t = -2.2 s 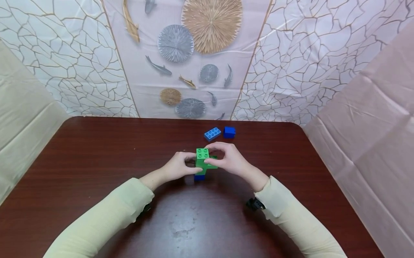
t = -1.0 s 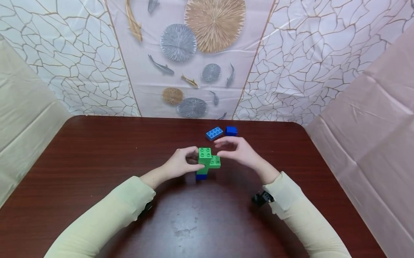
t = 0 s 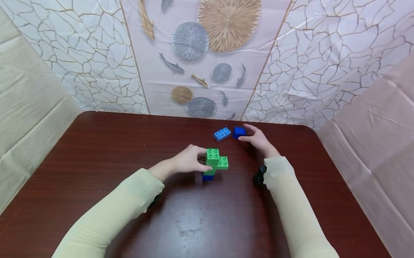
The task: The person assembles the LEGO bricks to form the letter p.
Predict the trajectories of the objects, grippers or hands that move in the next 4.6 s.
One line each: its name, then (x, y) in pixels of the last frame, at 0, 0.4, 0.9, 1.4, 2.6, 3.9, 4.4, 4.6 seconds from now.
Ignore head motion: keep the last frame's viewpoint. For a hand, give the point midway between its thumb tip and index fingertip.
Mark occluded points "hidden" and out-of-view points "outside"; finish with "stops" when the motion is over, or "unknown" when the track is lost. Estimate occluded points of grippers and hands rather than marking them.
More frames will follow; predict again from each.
dark blue square brick: (239, 133) (238, 134) (244, 133) (248, 133) (237, 144) (230, 155) stops
right hand: (245, 130) (245, 135) (250, 132) (252, 131) (239, 142) (230, 153) stops

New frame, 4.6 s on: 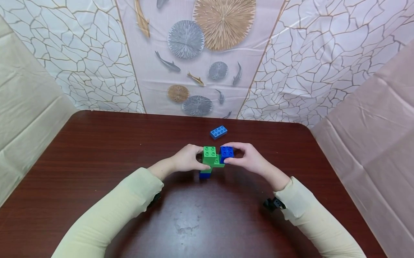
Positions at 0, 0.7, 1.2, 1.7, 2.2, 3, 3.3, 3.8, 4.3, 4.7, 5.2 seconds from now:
light blue 2x4 brick: (219, 132) (219, 132) (219, 132) (219, 132) (219, 132) (218, 132) (220, 137) (222, 135) (228, 131) stops
right hand: (226, 153) (226, 153) (227, 154) (232, 159) (230, 135) (223, 134) (223, 137) (224, 135) (229, 131) stops

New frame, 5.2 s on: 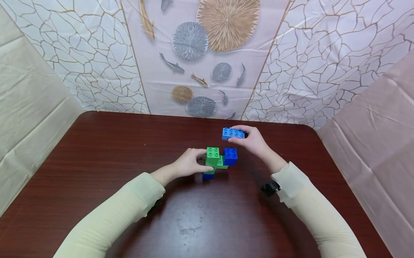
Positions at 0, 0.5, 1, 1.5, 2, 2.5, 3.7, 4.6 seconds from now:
light blue 2x4 brick: (234, 134) (231, 135) (223, 145) (221, 148) stops
right hand: (233, 133) (228, 135) (221, 145) (219, 148) (220, 150) (216, 148) (229, 148) (230, 149)

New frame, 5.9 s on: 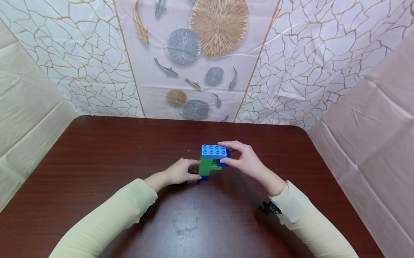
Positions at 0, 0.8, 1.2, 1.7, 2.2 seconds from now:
green brick tower with blue base: (205, 167) (208, 162) (209, 157) (208, 158) hidden
dark blue square brick: (223, 160) (224, 149) (227, 143) (223, 144) hidden
light blue 2x4 brick: (214, 151) (214, 138) (217, 131) (213, 134) hidden
right hand: (223, 151) (225, 137) (228, 132) (225, 136) unknown

